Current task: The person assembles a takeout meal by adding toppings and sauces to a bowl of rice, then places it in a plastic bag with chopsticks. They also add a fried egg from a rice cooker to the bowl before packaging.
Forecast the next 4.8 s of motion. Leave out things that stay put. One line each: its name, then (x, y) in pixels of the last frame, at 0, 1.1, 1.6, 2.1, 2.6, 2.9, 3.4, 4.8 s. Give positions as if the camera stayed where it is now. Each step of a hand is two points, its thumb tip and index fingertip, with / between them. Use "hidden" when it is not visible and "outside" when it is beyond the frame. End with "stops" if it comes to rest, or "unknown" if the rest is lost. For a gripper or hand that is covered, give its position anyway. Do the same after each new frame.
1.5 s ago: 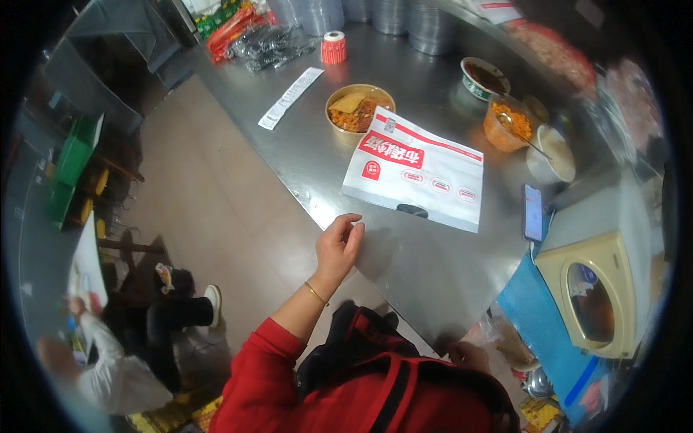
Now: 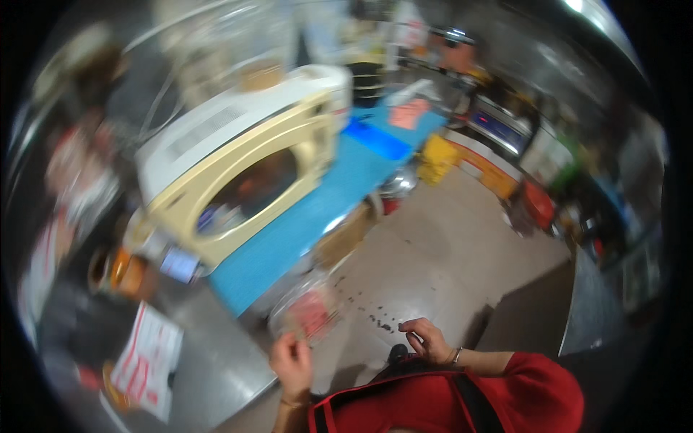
fried egg: hidden hidden hidden hidden (471, 32) (465, 37) (454, 44) (472, 118)
black rice cooker lid: (456, 36) (456, 36) (456, 36) (450, 37) (460, 16) (459, 14) (454, 6) hidden
left hand: (301, 344)/(294, 341) (490, 109)/(487, 111) (470, 84)/(468, 85) (461, 52)/(458, 49) (453, 11)/(453, 13) (457, 37)/(457, 38) (450, 45)/(448, 44) (481, 116)/(478, 117)
right hand: (410, 336)/(404, 330) (516, 136)/(517, 139) (472, 52)/(469, 50) (451, 31)/(448, 26) (466, 17)/(467, 12) (465, 14)/(466, 12) (464, 10)/(463, 8) (456, 81)/(453, 74)

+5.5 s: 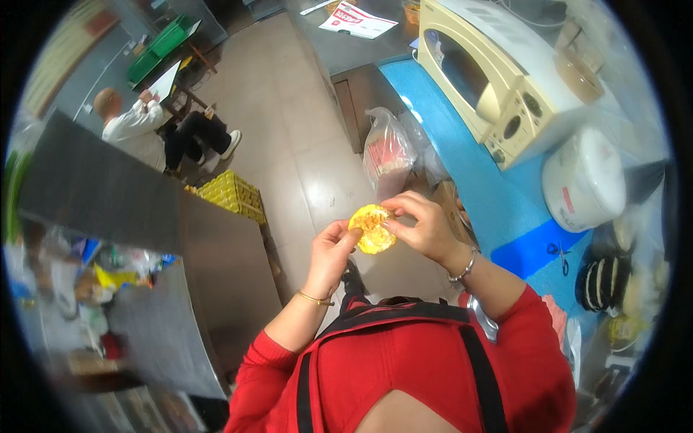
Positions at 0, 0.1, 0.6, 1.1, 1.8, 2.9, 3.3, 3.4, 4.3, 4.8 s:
clear plastic bowl lid: hidden hidden (338, 4) (338, 4) outside outside stops
fried egg: (372, 228) (351, 187) (316, 78) (319, 31) (339, 19) (342, 12) (340, 14) (339, 13) (353, 7) (349, 4)
left hand: (361, 236)/(363, 232) (338, 187)/(341, 184) (308, 80)/(312, 82) (305, 33)/(307, 39) (344, 12)/(345, 11) (338, 1)/(338, 4) (350, 7)/(356, 9) (351, 8)/(357, 10) (342, 4)/(344, 4) (347, 4)/(350, 3)
right hand: (395, 229)/(395, 211) (363, 176)/(363, 167) (322, 85)/(319, 69) (325, 34)/(326, 31) (346, 18)/(345, 20) (350, 11)/(350, 14) (348, 12)/(348, 16) (347, 12)/(347, 15) (359, 4)/(360, 11) (351, 5)/(354, 7)

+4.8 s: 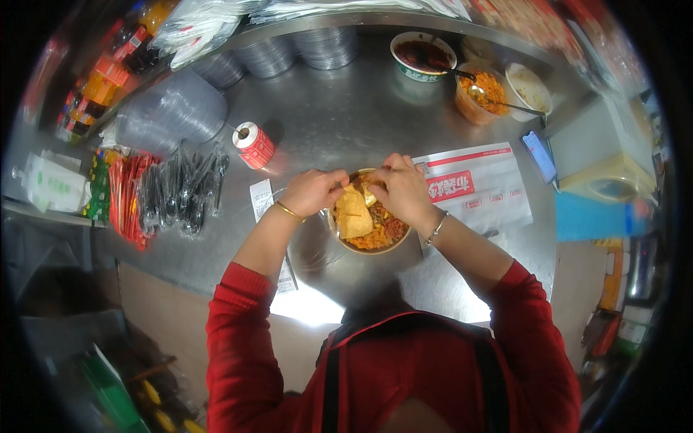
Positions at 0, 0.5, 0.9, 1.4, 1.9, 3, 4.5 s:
paper bowl of rice with toppings: (370, 214) (370, 214) (370, 214) (370, 214) (373, 208) (372, 222) (365, 232)
clear plastic bowl lid: (307, 245) (307, 245) (311, 251) (367, 208) (368, 209) (367, 230) (365, 231)
left hand: (342, 189)/(343, 181) (335, 193)/(337, 182) (327, 192)/(327, 190) (337, 148)/(336, 154) (338, 180)/(338, 178) (417, 229)/(417, 215) (469, 284)/(465, 264)
right hand: (373, 186)/(374, 182) (367, 209)/(366, 202) (379, 216)/(382, 213) (402, 177)/(401, 169) (402, 173)/(398, 170) (405, 150)/(396, 149) (414, 256)/(413, 247)

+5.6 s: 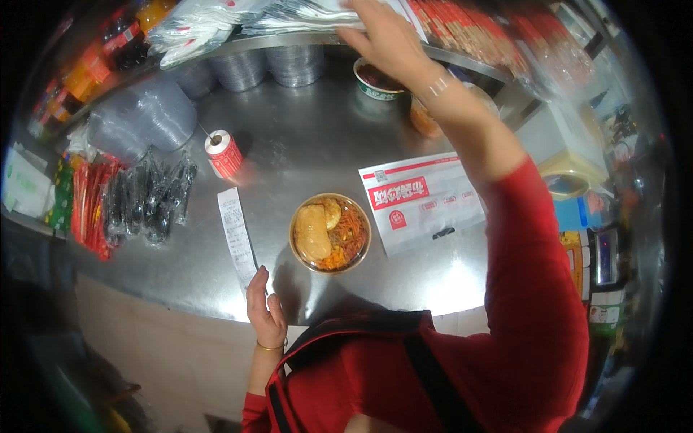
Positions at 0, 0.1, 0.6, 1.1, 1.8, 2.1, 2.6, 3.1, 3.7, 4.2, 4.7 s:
white and red printed takeout bag: (422, 201) (422, 201) (422, 201) (351, 318) outside outside outside outside outside outside outside
left hand: (272, 293)/(265, 274) (276, 301)/(270, 282) (331, 308)/(317, 296) (346, 400)/(331, 399) outside outside outside outside outside outside outside/(302, 430)
right hand: (351, 43)/(351, 27) (396, 129)/(394, 114) (434, 217)/(438, 204) (344, 307)/(336, 283) (262, 414)/(258, 408) outside outside outside/(294, 432) (295, 425)/(302, 420) (300, 426)/(305, 421) (304, 421)/(313, 412)

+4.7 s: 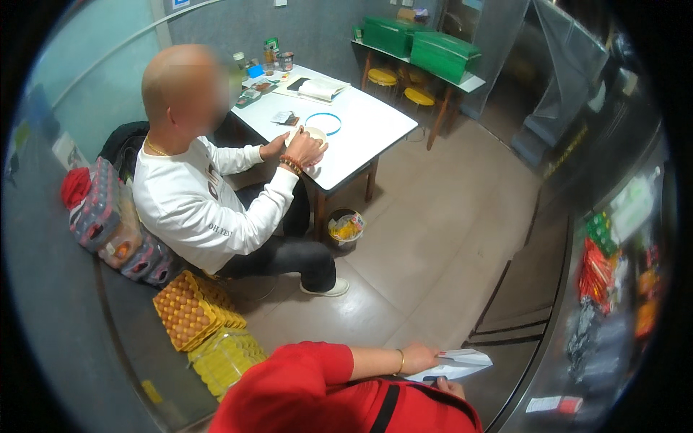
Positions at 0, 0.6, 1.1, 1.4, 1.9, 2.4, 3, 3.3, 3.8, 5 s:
white and red printed takeout bag: (453, 365) (458, 368) (420, 366) (468, 393) (531, 395) (572, 388) (563, 427) outside outside outside
left hand: (430, 366)/(432, 363) (433, 371)/(432, 366) (428, 402)/(435, 395) (454, 395)/(471, 396) (538, 383)/(545, 379) (581, 369)/(587, 370) (573, 413)/(579, 414) outside outside outside
right hand: (443, 377)/(439, 386) (428, 360)/(433, 360) (414, 378)/(420, 378) (438, 399)/(446, 394) outside outside outside outside outside outside

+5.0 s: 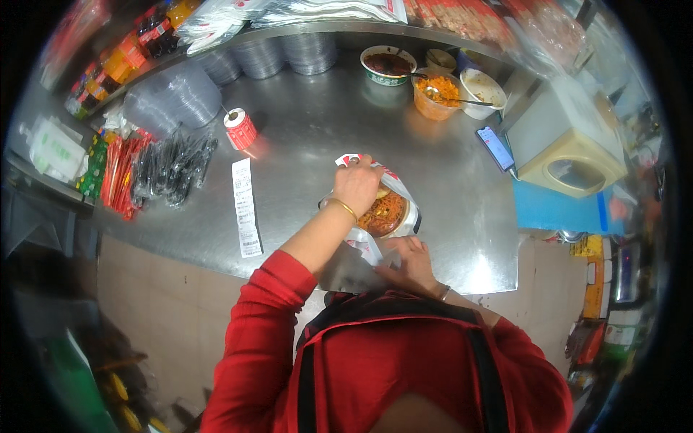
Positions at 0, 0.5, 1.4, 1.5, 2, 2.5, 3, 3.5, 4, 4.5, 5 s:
white and red printed takeout bag: (374, 211) (365, 205) (338, 198) (338, 198) (338, 198) (338, 198) (338, 198) (338, 198) (338, 198) (340, 196) (332, 212)
wrapped black plastic spoon: hidden hidden hidden hidden hidden hidden hidden (215, 163) (274, 107) (331, 205) hidden
left hand: (373, 180)/(376, 174) (314, 176)/(317, 166) (257, 187)/(257, 182) (226, 182)/(218, 181) (234, 191)/(226, 180) (253, 204)/(248, 193) (242, 193)/(226, 189) (215, 186)/(211, 185) (279, 178)/(273, 171) (298, 236)/(291, 233) (306, 210)/(303, 204)
right hand: (382, 266)/(388, 245) (419, 228)/(420, 226) (419, 196)/(421, 189) (435, 178)/(433, 172) (451, 13)/(453, 9) outside outside (416, 13)/outside (267, 121)/(271, 118) (343, 142)/(343, 132) (337, 214)/(345, 213)

